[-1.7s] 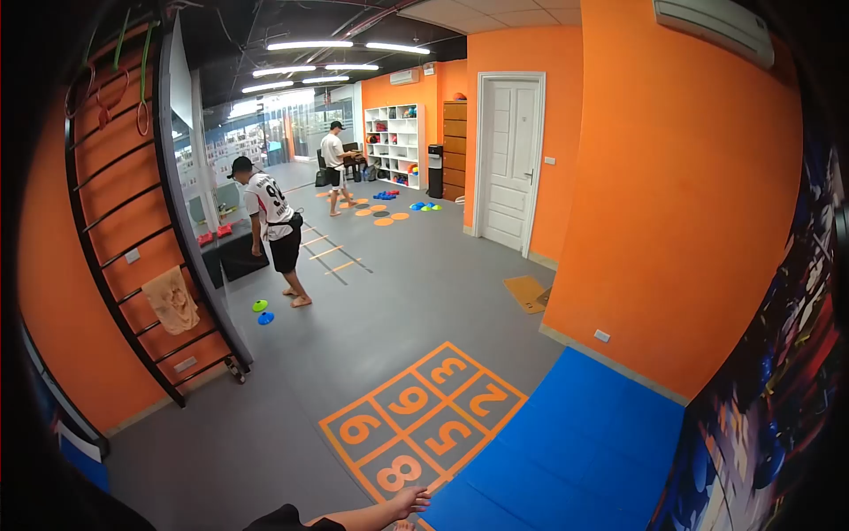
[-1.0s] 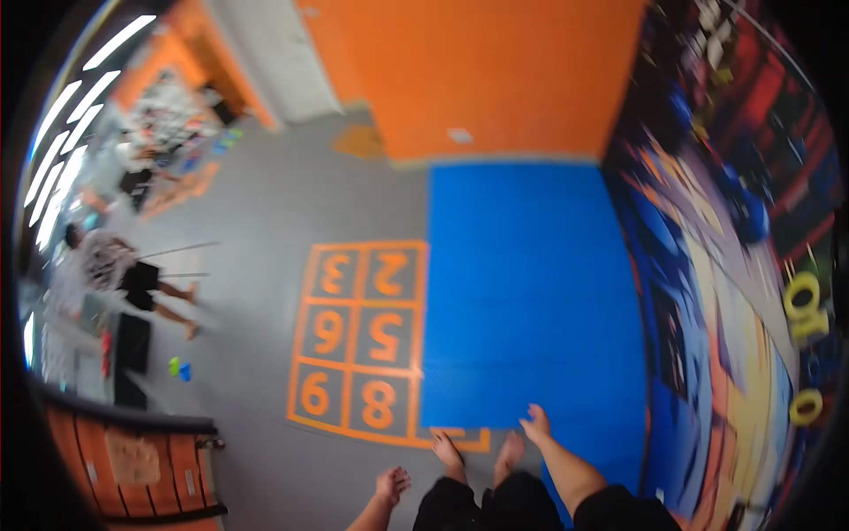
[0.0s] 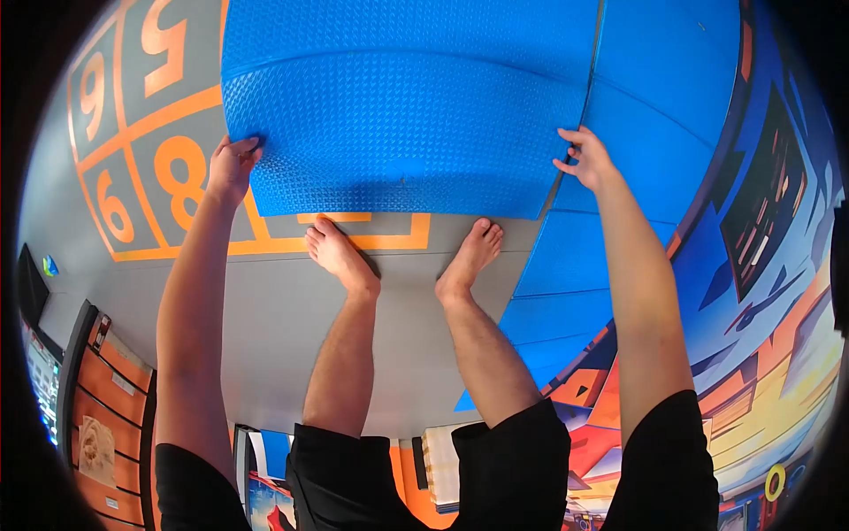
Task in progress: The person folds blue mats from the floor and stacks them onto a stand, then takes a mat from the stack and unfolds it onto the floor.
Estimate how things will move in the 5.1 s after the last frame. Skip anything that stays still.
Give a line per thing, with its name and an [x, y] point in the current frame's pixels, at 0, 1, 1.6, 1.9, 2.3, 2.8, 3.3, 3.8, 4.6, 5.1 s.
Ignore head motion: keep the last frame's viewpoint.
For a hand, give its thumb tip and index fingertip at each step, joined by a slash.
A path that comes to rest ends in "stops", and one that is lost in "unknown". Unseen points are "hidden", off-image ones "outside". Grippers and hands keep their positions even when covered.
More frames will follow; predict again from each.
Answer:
blue folding mat: [405, 100] [376, 34] [350, 118] [64, 204] [287, 109] [329, 126] hidden hidden outside outside
left hand: [253, 141]/[248, 128] [216, 98]/[203, 91] [238, 189]/[232, 165] [186, 260]/[181, 235] [237, 160]/[217, 149] [344, 183]/[340, 177] outside/[209, 506] unknown
right hand: [556, 136]/[574, 128] [581, 64]/[596, 72] [553, 171]/[562, 157] [569, 244]/[586, 222] [517, 183]/[526, 174] [484, 78]/[498, 31] [487, 501]/[554, 447] unknown

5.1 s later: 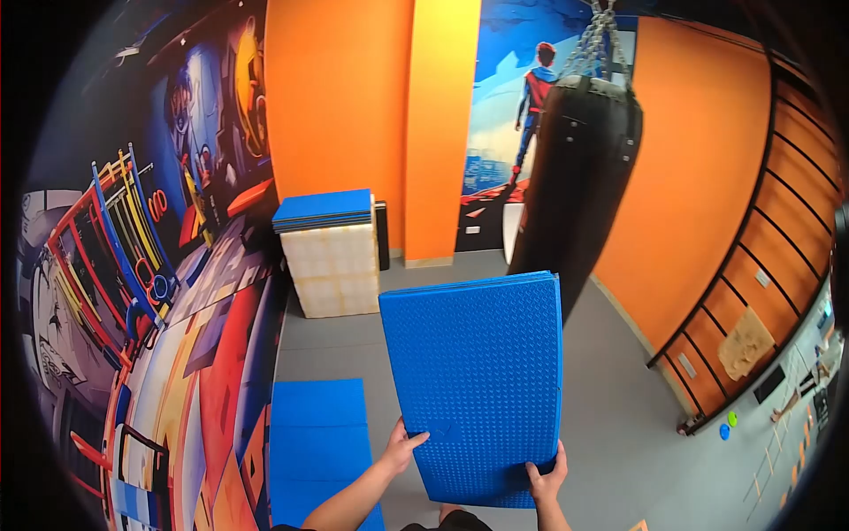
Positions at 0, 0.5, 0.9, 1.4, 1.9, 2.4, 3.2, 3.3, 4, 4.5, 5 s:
blue folding mat: [478, 388] [412, 285] [391, 231] [376, 199] [340, 185] [319, 202] [326, 206] [325, 202] [282, 230] [282, 230] hidden
left hand: [428, 434]/[420, 412] [390, 331]/[381, 324] [376, 273]/[374, 276] [369, 232]/[366, 234] [341, 204]/[339, 208] [322, 206]/[323, 213] [345, 211]/[347, 216] [348, 218]/[350, 224] [394, 309]/[393, 310] [373, 333]/[370, 335] [335, 338]/[337, 338]
right hand: [530, 463]/[556, 440] [477, 314]/[487, 294] [446, 242]/[454, 234] [421, 197]/[425, 191] [366, 167]/[367, 162] [335, 185]/[333, 183] [338, 188]/[335, 184] [339, 185]/[335, 182] [371, 253]/[363, 262] [308, 280]/[302, 287] [271, 350]/[269, 356]

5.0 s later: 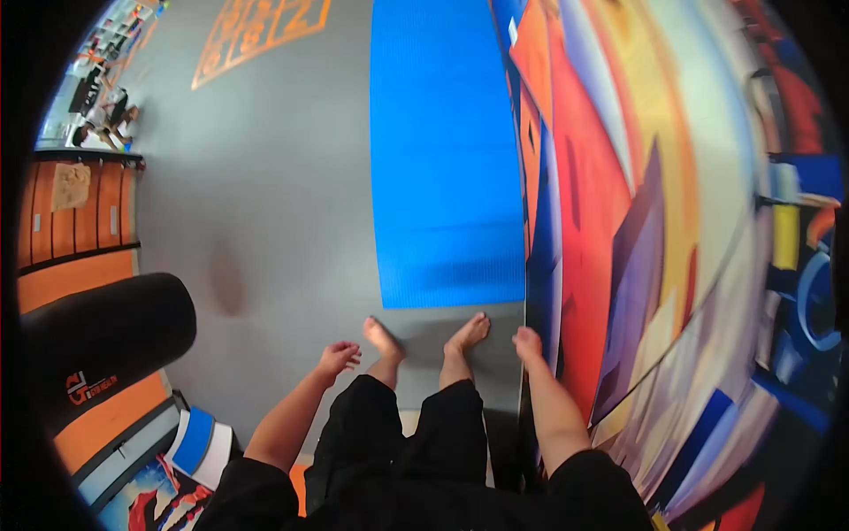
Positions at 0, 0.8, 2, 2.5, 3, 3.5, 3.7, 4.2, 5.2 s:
blue folding mat: [444, 173] [444, 264] [428, 250] [421, 264] [414, 268] [406, 271] [404, 277] [339, 303] [189, 412]
left hand: [355, 346]/[358, 347] [383, 259]/[371, 255] [363, 248]/[355, 245] [357, 305]/[354, 299] [341, 292]/[334, 285] [393, 296]/[394, 302] [399, 302]/[395, 302] [348, 397]/[342, 382] [262, 476]/[249, 467]
right hand: [511, 336]/[517, 327] [506, 261]/[521, 250] [490, 232]/[502, 229] [501, 285]/[507, 274] [493, 277]/[499, 266] [474, 255]/[480, 239] [449, 261]/[454, 244] [426, 338]/[423, 299] [175, 386]/[164, 346]

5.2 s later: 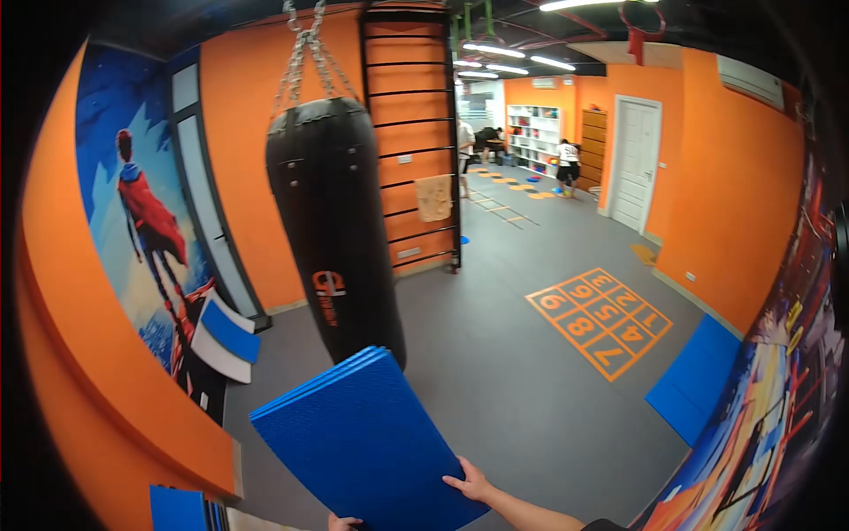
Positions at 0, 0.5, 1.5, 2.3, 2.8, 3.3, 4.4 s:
blue folding mat: [365, 445] [242, 486] [173, 513] outside outside hidden hidden
left hand: [360, 521]/[355, 506] outside outside outside outside unknown
right hand: [444, 478]/[452, 456] [292, 486]/[293, 465] [154, 469]/[148, 462] outside outside unknown

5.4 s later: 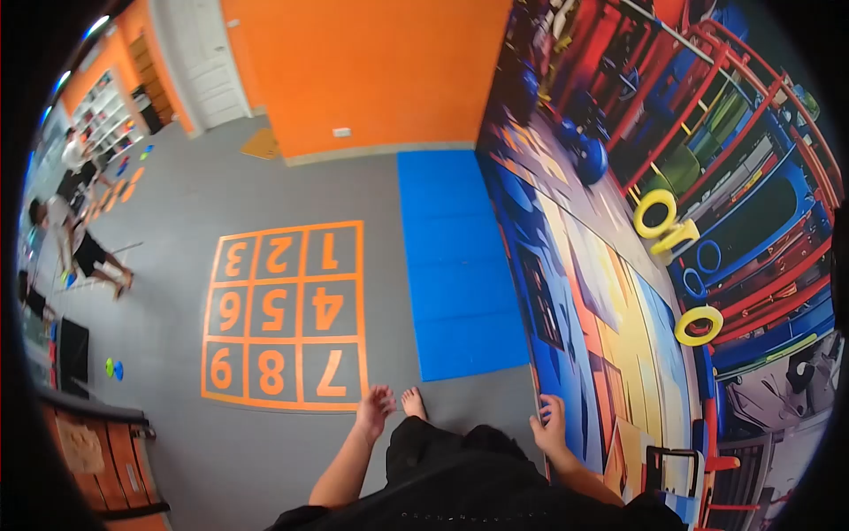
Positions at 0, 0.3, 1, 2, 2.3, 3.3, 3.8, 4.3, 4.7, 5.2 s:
blue folding mat: [458, 259] [458, 259] [458, 259] [462, 330] [466, 341] [455, 345] [454, 343] [439, 358] [421, 351] [317, 309]
left hand: [372, 387]/[385, 390] [415, 335]/[428, 340] [438, 363]/[438, 368] [420, 348]/[414, 345] [423, 343]/[410, 341] [400, 366]/[398, 362] [405, 344]/[394, 346] [440, 370]/[437, 371] [446, 373]/[432, 368] [352, 346]/[336, 341]
right hand: [534, 418]/[544, 397] [571, 383]/[584, 367] [522, 340]/[526, 336] [523, 333]/[527, 329] [531, 332]/[536, 329] [514, 345]/[517, 337] [501, 330]/[502, 329] [484, 340]/[487, 332] [490, 322]/[485, 312] [417, 267]/[411, 248]

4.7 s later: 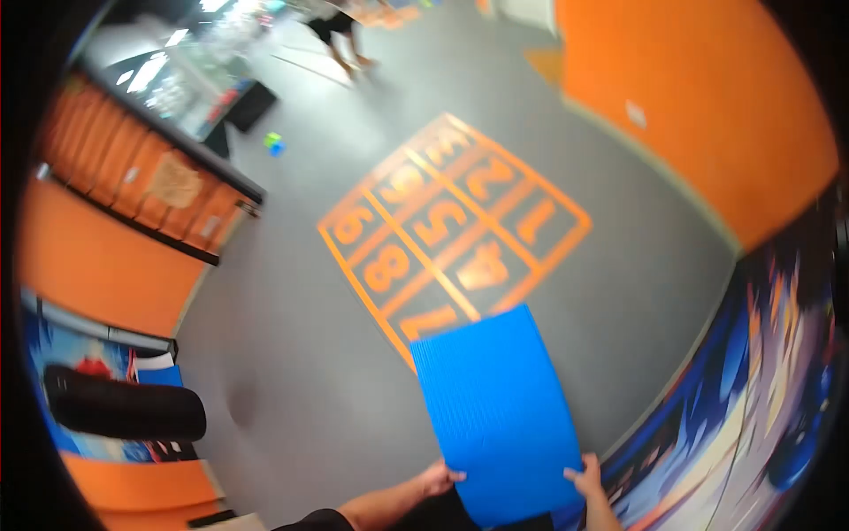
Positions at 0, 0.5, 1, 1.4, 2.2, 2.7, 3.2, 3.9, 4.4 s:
blue folding mat: [497, 412] [429, 291] [402, 214] [311, 202] [182, 245] [154, 370] [147, 412] [177, 517] [168, 527]
left hand: [469, 474]/[473, 450] [413, 380]/[409, 355] [421, 331]/[398, 297] [315, 289]/[312, 273] [207, 288]/[202, 297] [194, 400]/[192, 407] [176, 435]/[174, 444] [197, 515]/[202, 524] outside
right hand: [565, 470]/[576, 456] [561, 394]/[582, 367] [563, 255]/[563, 221] [432, 202]/[437, 172] [243, 218]/[245, 212] [174, 327]/[175, 318] [159, 374]/[159, 368] [165, 478]/[163, 474] [163, 498]/[161, 493]

